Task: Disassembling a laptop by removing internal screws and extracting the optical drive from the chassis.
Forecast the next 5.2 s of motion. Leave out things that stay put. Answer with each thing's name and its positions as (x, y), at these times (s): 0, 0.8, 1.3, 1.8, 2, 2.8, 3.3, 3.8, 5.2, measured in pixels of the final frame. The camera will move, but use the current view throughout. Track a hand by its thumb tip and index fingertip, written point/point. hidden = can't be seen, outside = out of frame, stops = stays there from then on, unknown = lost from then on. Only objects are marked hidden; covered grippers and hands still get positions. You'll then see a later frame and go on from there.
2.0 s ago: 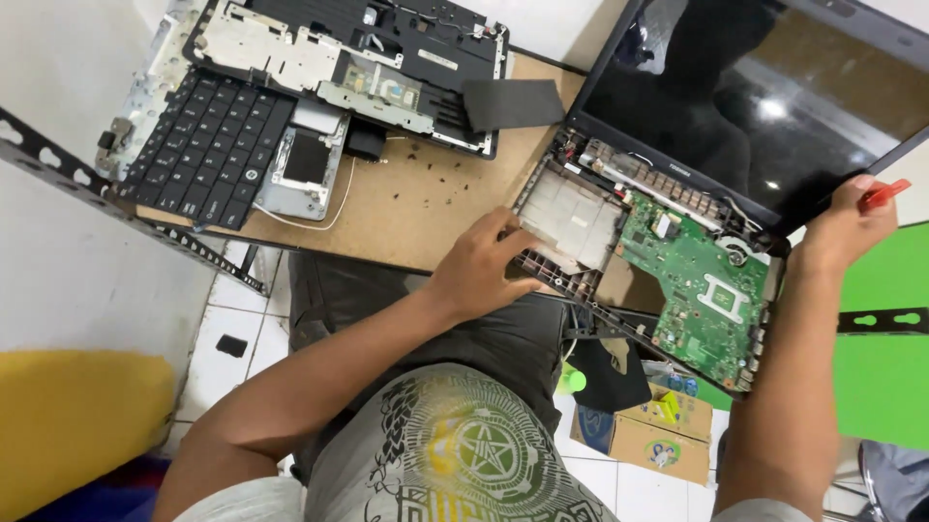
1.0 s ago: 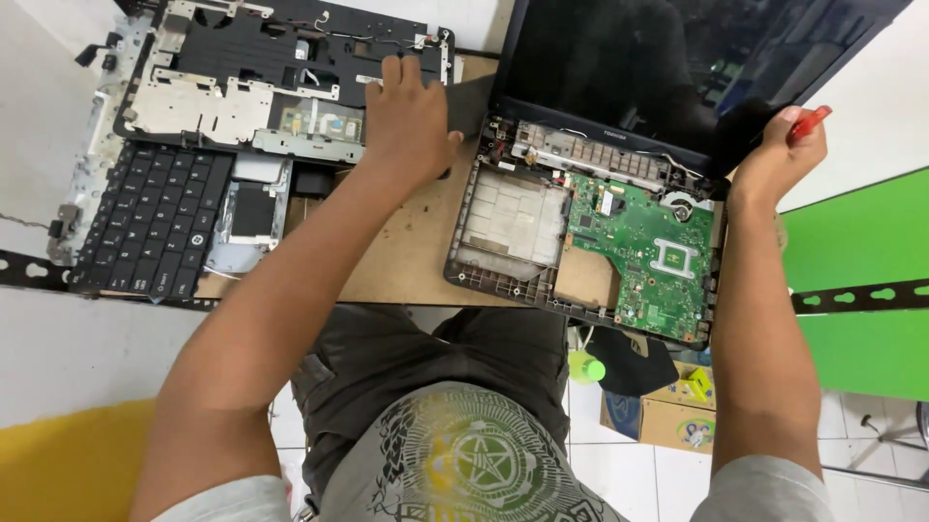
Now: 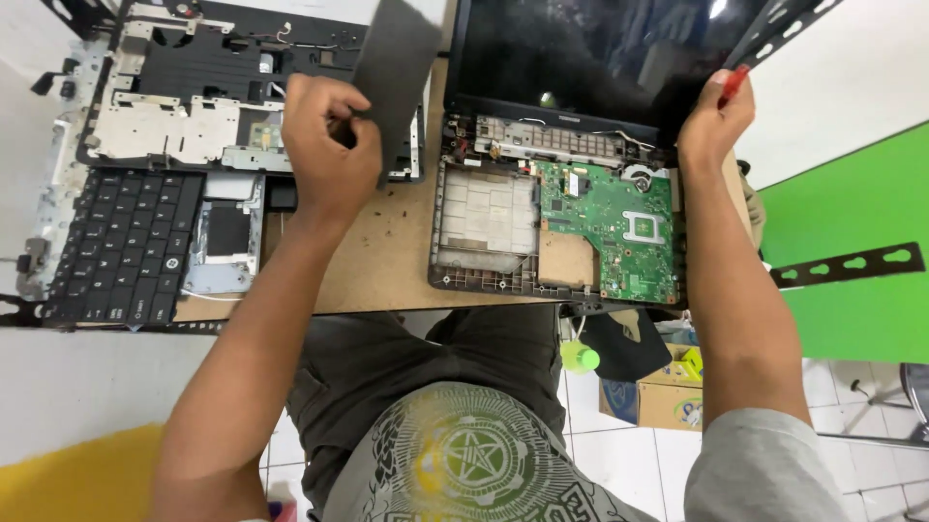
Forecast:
small red screwdriver: (734, 83) (635, 151) (625, 164) (612, 182) stops
dark grey foam pad: (395, 70) (376, 116) (425, 185) (458, 194) (470, 186) (501, 232) (518, 192) (514, 200) (496, 227)
left hand: (355, 119)/(361, 110) (344, 149)/(357, 116) (392, 151)/(413, 163) (427, 181)/(448, 165) (441, 195)/(446, 158) (439, 183)/(443, 177) (430, 182)/(441, 177) (435, 197)/(444, 194) (435, 205)/(436, 195)
right hand: (728, 69)/(712, 91) (627, 162)/(627, 146) (543, 153)/(539, 126) (448, 194)/(444, 162) (476, 184)/(458, 173) (502, 245)/(494, 233) (511, 201)/(503, 181) (529, 220)/(525, 192) (500, 242)/(485, 232)

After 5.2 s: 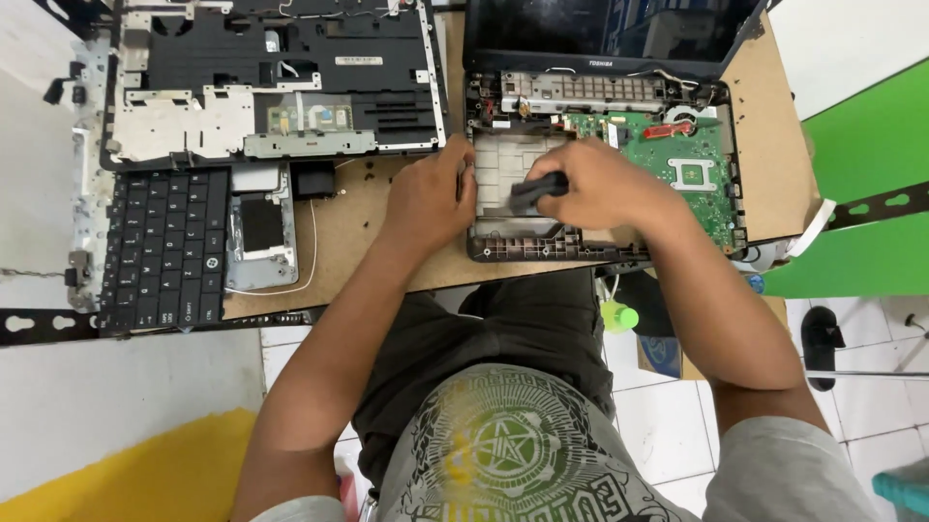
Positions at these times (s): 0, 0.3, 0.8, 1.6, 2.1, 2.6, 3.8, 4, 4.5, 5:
dark grey foam pad: (537, 190) (498, 173) (498, 182) (529, 155) (546, 165) (529, 186) (534, 175) (531, 171) (515, 187) (548, 143)
right hand: (543, 206)/(525, 197) (501, 185)/(487, 176) (498, 196)/(489, 191) (530, 166)/(519, 155) (554, 185)/(555, 159) (547, 211)/(540, 189) (547, 185)/(544, 170) (539, 185)/(543, 176) (523, 197)/(510, 191) (555, 141)/(525, 112)

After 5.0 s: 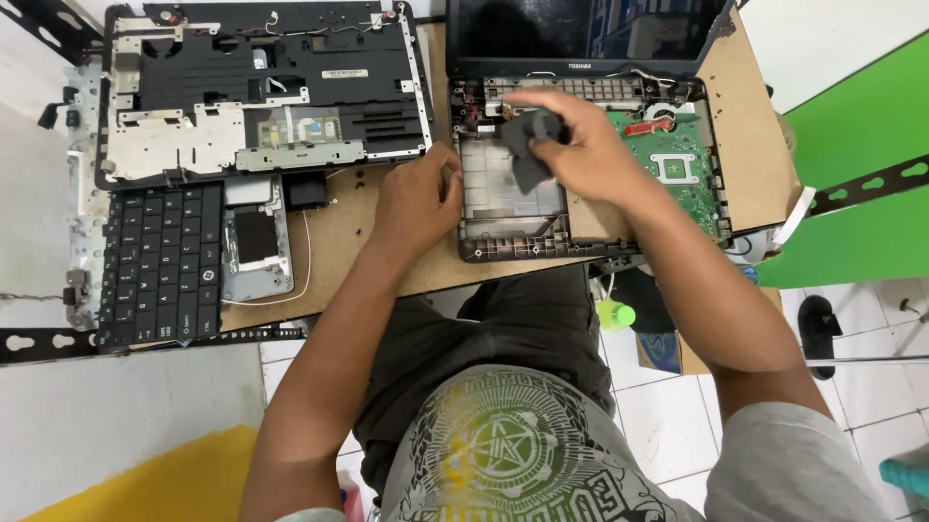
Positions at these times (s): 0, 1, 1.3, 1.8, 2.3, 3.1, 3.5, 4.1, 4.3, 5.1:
dark grey foam pad: (531, 145) (486, 174) (492, 147) (506, 148) (507, 149) (504, 165) (500, 161) (505, 167) (511, 162) (500, 154)
left hand: (452, 177)/(456, 177) (455, 176)/(455, 168) (454, 173)/(458, 159) (482, 191)/(483, 149) (476, 170)/(484, 150) (518, 190)/(499, 152) (484, 163)/(485, 150) (472, 159)/(469, 152) (480, 162)/(478, 153) (478, 162)/(482, 144)
right hand: (538, 142)/(507, 116) (479, 190)/(475, 183) (484, 161)/(499, 150) (495, 157)/(512, 148) (488, 162)/(486, 157) (496, 149)/(484, 152) (497, 169)/(486, 161) (483, 188)/(474, 158) (491, 174)/(475, 152) (487, 171)/(481, 142)

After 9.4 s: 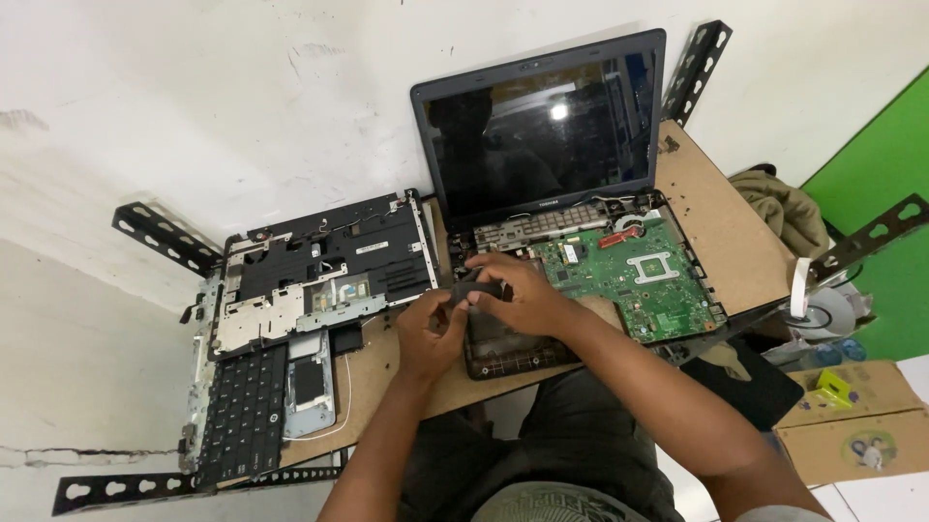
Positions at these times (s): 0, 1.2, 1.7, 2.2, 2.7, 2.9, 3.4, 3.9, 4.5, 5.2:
dark grey foam pad: (478, 291) (483, 285) (490, 282) (488, 296) (485, 306) (496, 293) (496, 305) (497, 270) (509, 275) (412, 353)
left hand: (467, 302)/(457, 298) (466, 302)/(458, 278) (436, 300)/(455, 296) (433, 300)/(453, 301) (436, 298)/(454, 306) (436, 298)/(453, 308) (437, 298)/(452, 310) (434, 298)/(452, 311) (384, 320)/(382, 308) (365, 309)/(363, 302)
right hand: (467, 289)/(474, 295) (479, 278)/(464, 270) (484, 287)/(480, 282) (473, 298)/(469, 300) (465, 308)/(462, 310) (477, 295)/(477, 295) (476, 305)/(478, 303) (481, 271)/(486, 265) (489, 269)/(494, 270) (419, 368)/(401, 351)

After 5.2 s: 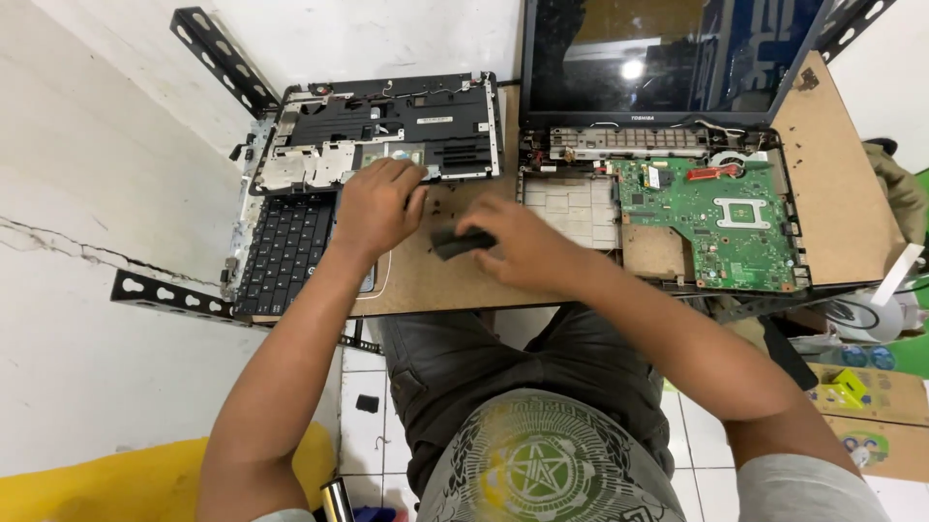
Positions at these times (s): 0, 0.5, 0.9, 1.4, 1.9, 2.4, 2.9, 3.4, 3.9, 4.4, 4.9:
dark grey foam pad: (460, 242) (389, 226) (446, 245) stops
black laptop palmrest cover with metal plates: (380, 133) (368, 117) (367, 119) (361, 116) (351, 113) (355, 104) (356, 104) (373, 128) (383, 135) stops
silver optical drive with yellow label: hidden (475, 144) (462, 150) (458, 143) (462, 127) (473, 112) (503, 129) (618, 178) (640, 163) (584, 229) (516, 219)
left hand: (425, 184)/(423, 176) (407, 147)/(408, 131) (407, 143)/(409, 128) (405, 138)/(408, 123) (403, 129)/(404, 114) (400, 113)/(402, 100) (405, 115)/(407, 101) (416, 177)/(416, 163) (420, 201)/(423, 187) (533, 209)/(521, 166) (478, 210)/(469, 198)
right hand: (475, 253)/(461, 232) (409, 253)/(391, 229) (481, 168)/(472, 155) (452, 162)/(458, 158) (451, 153)/(451, 150) (459, 124)/(459, 116) (520, 127)/(510, 122) (663, 164)/(660, 148) (686, 156)/(703, 126) (602, 173)/(612, 145) (561, 210)/(560, 177)

